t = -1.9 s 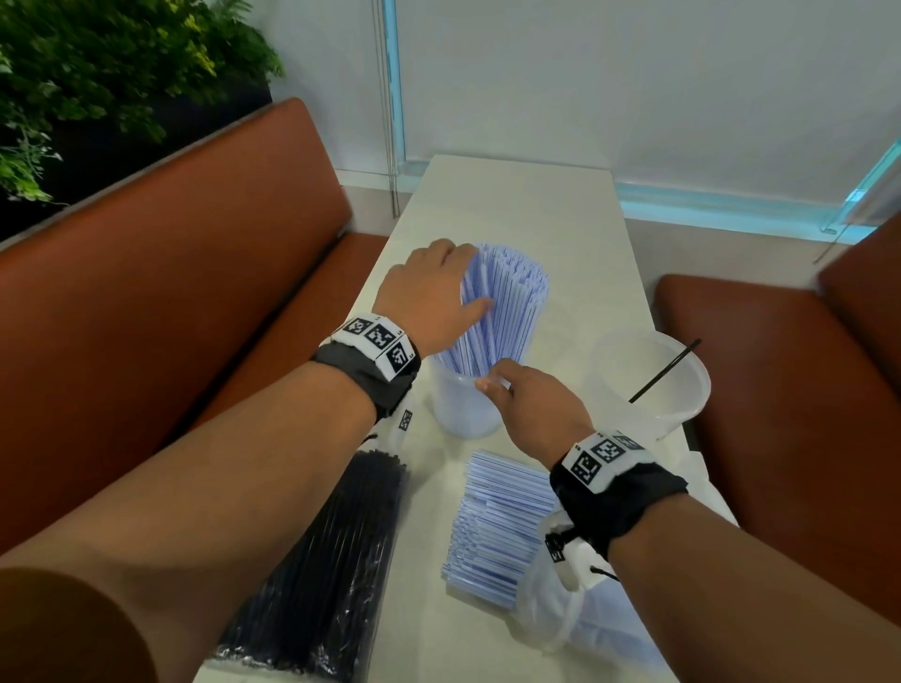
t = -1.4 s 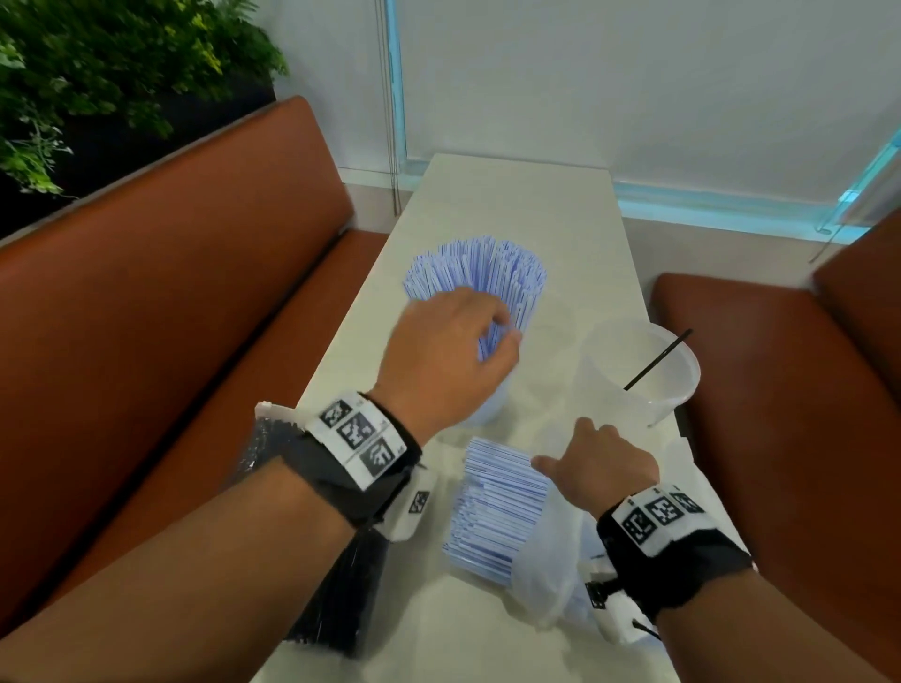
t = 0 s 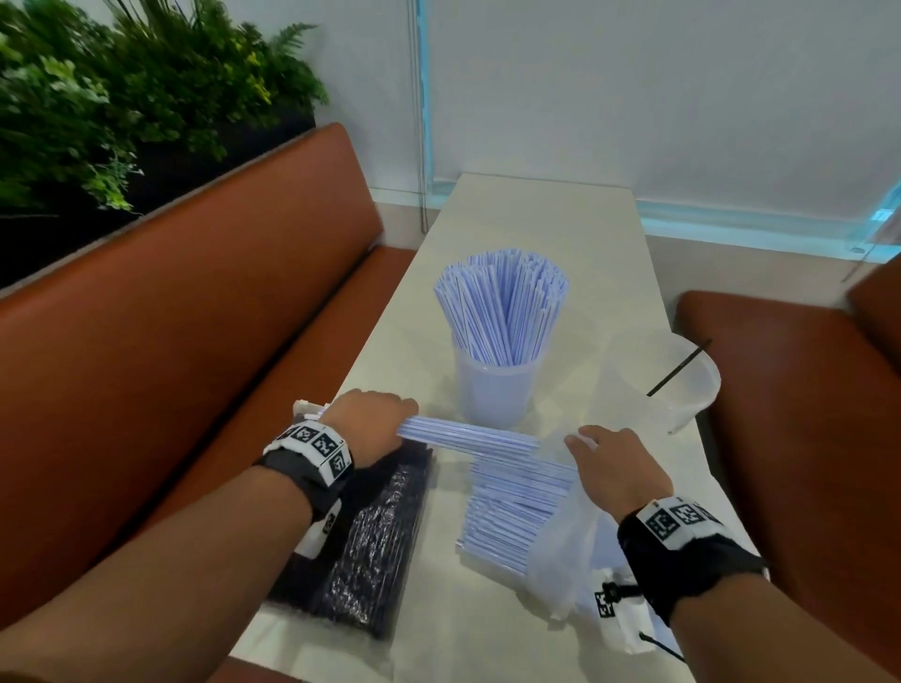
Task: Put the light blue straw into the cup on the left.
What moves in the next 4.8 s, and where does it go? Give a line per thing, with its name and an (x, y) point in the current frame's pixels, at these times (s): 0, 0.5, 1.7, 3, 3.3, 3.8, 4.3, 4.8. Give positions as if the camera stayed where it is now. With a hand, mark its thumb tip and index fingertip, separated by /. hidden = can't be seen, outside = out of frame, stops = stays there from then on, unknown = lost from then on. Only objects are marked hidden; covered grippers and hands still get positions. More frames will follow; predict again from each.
bunch of light blue straws: (458, 437) (516, 411) (494, 328) (465, 293) hidden hidden hidden hidden
left hand: (402, 427)/(405, 424) (456, 419)/(459, 404) (521, 299)/(505, 292) (488, 276)/(476, 274) (513, 263)/(447, 199) (503, 295)/(495, 262) (520, 335)/(512, 333) (553, 515)/(552, 480)
right hand: (572, 432)/(579, 430) (611, 377)/(587, 375) (586, 369)/(560, 367) (505, 368)/(509, 378) (506, 368)/(511, 376) (508, 368)/(508, 378) (554, 447)/(595, 445) (586, 460)/(592, 472)

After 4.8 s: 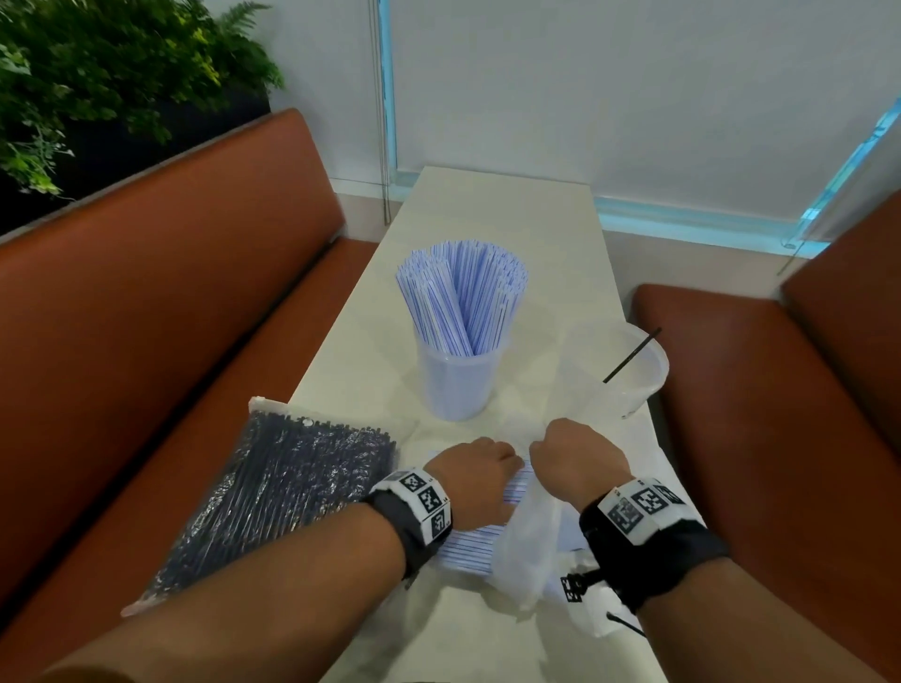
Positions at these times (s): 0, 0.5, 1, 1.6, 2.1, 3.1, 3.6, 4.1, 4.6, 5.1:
bunch of light blue straws: hidden hidden (404, 424) (433, 414) (455, 313) (445, 327) (415, 249) hidden hidden hidden
left hand: (514, 501)/(514, 467) (501, 478)/(506, 462) (394, 427)/(396, 414) (474, 422)/(476, 404) (482, 284)/(469, 281) (455, 276)/(447, 276) (422, 198)/(417, 204) (473, 239)/(415, 183) (483, 291)/(463, 246) (522, 308)/(476, 217)
right hand: (545, 445)/(551, 457) (543, 439)/(551, 446) (529, 412)/(543, 407) (526, 359)/(496, 376) (555, 362)/(501, 382) (458, 417)/(476, 419) (470, 356)/(471, 365) (470, 355)/(471, 367) (470, 356)/(471, 365) (467, 362)/(464, 370)

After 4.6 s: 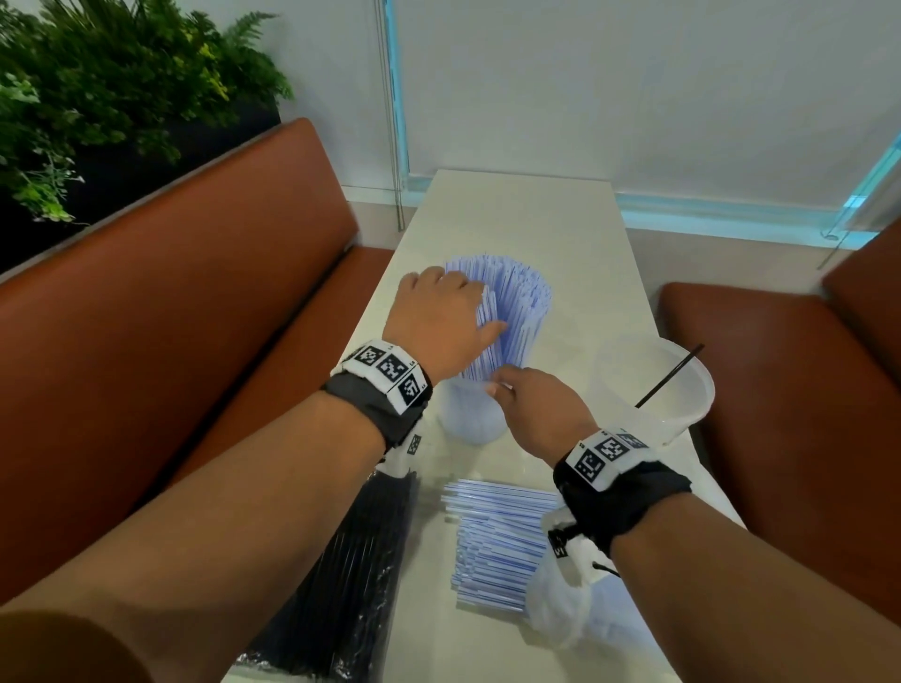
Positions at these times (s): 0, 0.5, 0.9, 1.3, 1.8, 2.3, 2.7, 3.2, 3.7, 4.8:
bunch of light blue straws: hidden hidden hidden hidden hidden hidden hidden (473, 476) (474, 444) (481, 360)
clear plastic bag of blue straws: (580, 603) (580, 603) (580, 603) (580, 603) (580, 603) (585, 608) (591, 607) (591, 599) (591, 622) (591, 622)
left hand: (506, 314)/(483, 265) (549, 332)/(496, 234) (529, 289)/(490, 245) (533, 318)/(482, 240) (498, 313)/(472, 279) (545, 536)/(543, 495) (539, 534)/(535, 518) (456, 473)/(465, 459) (410, 460)/(412, 447) (503, 325)/(492, 313)
right hand: (493, 382)/(494, 391) (489, 389)/(486, 396) (490, 388)/(497, 399) (493, 388)/(488, 386) (546, 468)/(582, 449) (586, 482)/(585, 476) (586, 486)/(583, 479) (595, 475)/(582, 445) (598, 418)/(577, 416) (613, 403)/(551, 420)

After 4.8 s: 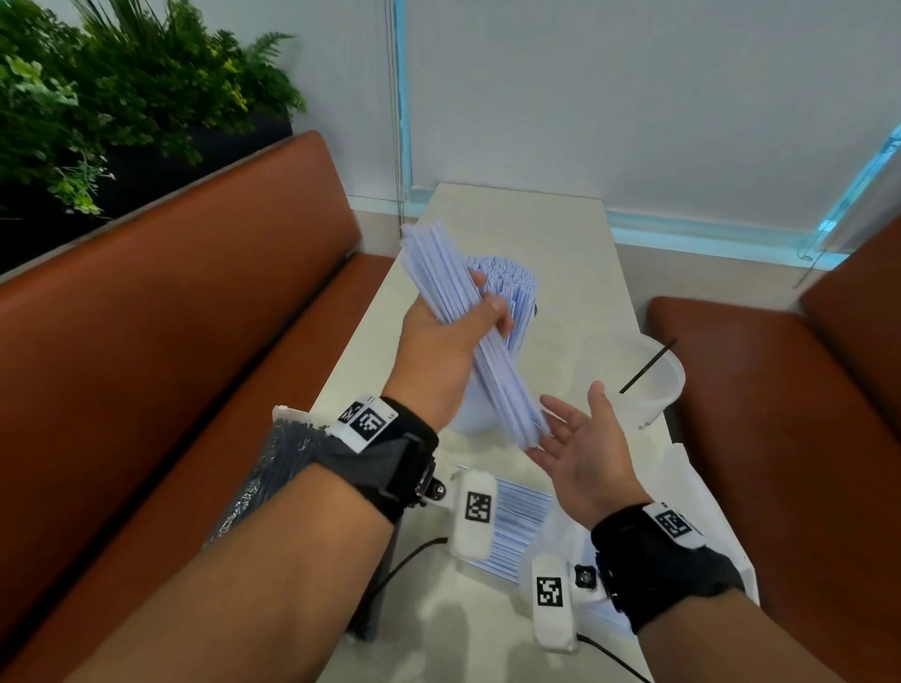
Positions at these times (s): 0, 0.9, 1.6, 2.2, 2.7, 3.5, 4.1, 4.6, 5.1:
bunch of light blue straws: (477, 338) (468, 338) (417, 248) hidden hidden hidden hidden hidden hidden
bunch of light blue straws: hidden hidden hidden hidden hidden hidden hidden (438, 442) (460, 426)
left hand: (497, 301)/(488, 290) (487, 313)/(480, 298) (437, 231)/(431, 230) (485, 244)/(438, 193) (489, 278)/(484, 259) (542, 507)/(546, 485) (527, 507)/(532, 496) (410, 441)/(414, 434) (458, 436)/(460, 420)
right hand: (593, 382)/(538, 399) (496, 423)/(512, 433) (484, 368)/(488, 383) (484, 369)/(490, 381) (484, 371)/(485, 378) (572, 460)/(579, 458) (577, 456)/(575, 453) (556, 436)/(569, 428) (561, 368)/(537, 384)

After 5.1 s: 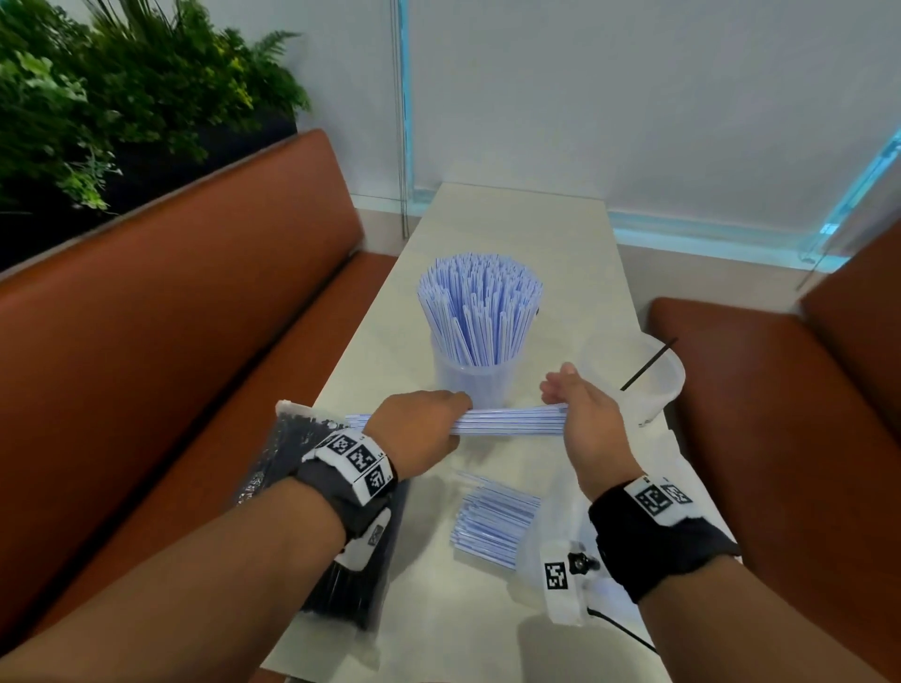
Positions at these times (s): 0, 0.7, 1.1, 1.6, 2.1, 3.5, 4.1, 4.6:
bunch of light blue straws: (462, 421) (490, 329) (465, 325) (450, 342) (433, 244) hidden hidden hidden
left hand: (460, 431)/(462, 416) (520, 308)/(508, 301) (492, 306)/(480, 303) (462, 293)/(457, 296) (435, 187)/(427, 191) (493, 257)/(481, 215) (507, 294)/(482, 253) (507, 312)/(480, 250)
right hand: (563, 365)/(538, 381) (574, 371)/(510, 391) (519, 393)/(521, 374) (463, 456)/(477, 429) (495, 362)/(492, 370) stops

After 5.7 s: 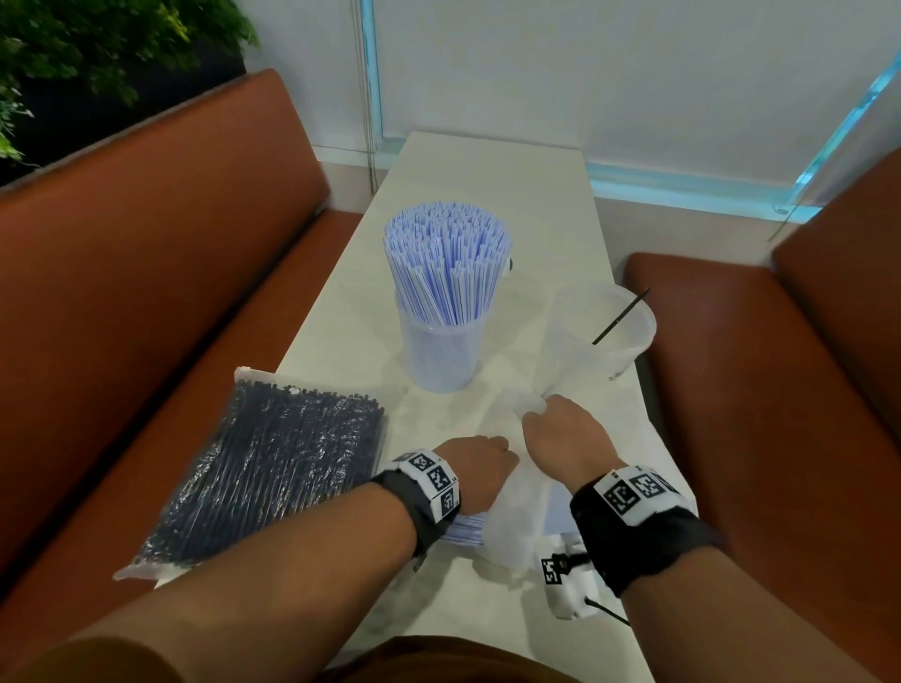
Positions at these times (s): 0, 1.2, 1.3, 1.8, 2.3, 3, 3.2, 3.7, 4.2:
bunch of light blue straws: hidden (391, 392) (404, 390) (428, 381) (456, 288) (430, 298) (428, 290) (387, 183) (436, 246)
left hand: (495, 486)/(500, 471) (372, 400)/(368, 393) (382, 400)/(381, 391) (459, 385)/(463, 371) (487, 270)/(472, 258) (459, 276)/(441, 256) (445, 253)/(442, 250) (392, 137)/(382, 138) (473, 239)/(427, 191)
right hand: (534, 412)/(535, 420) (536, 346)/(529, 356) (548, 331)/(524, 339) (546, 325)/(507, 343) (540, 334)/(477, 352) (440, 394)/(451, 399) (429, 401)/(445, 390) (465, 323)/(467, 336) (465, 325)/(470, 337)

